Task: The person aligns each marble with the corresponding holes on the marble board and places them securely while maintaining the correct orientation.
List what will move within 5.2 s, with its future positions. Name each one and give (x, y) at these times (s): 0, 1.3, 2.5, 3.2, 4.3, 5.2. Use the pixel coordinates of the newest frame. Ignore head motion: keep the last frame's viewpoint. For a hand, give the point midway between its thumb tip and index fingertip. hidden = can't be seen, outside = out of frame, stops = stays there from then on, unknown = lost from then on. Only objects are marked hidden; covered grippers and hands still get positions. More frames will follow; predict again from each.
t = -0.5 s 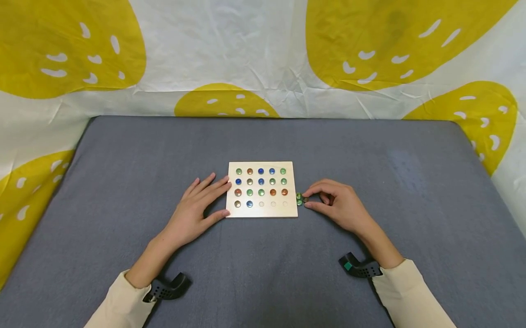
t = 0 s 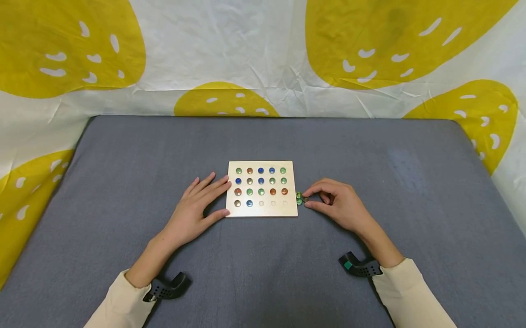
amber glass marble: (304, 200) (304, 200) (292, 192) (269, 199) (261, 204) (260, 204)
right hand: (311, 201) (311, 202) (297, 194) (273, 203) (263, 207) (264, 206)

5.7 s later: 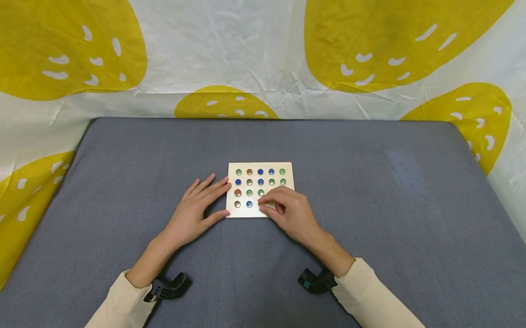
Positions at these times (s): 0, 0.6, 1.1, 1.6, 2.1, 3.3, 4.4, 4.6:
right hand: (264, 206) (267, 202) (296, 185) (306, 189) (306, 200) (305, 207) stops

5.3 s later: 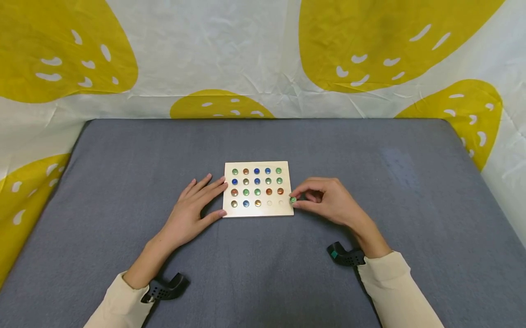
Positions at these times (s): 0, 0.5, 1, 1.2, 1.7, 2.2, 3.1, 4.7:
green glass marble: (293, 200) (287, 201) (280, 201) (278, 201) (273, 203) stops
right hand: (298, 202) (290, 203) (285, 203) (283, 204) (276, 206) (273, 206) (273, 205) (288, 193)

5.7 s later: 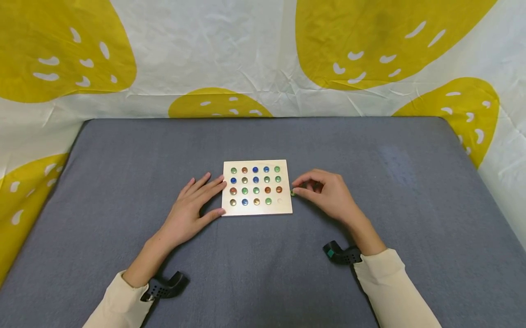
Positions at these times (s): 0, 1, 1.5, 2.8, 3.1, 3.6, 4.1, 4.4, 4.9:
right hand: (299, 189) (299, 194) (298, 194) (297, 195) (298, 195) (298, 194) (298, 192) (297, 191) (290, 195)

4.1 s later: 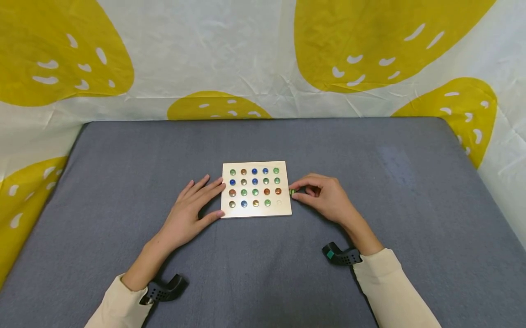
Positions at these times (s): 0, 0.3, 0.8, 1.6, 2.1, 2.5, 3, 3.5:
yellow-green glass marble: (292, 192) (290, 191) (285, 196) (278, 202) stops
right hand: (297, 193) (295, 193) (288, 197) (284, 205) (284, 205) (288, 204) (318, 175) (318, 174)

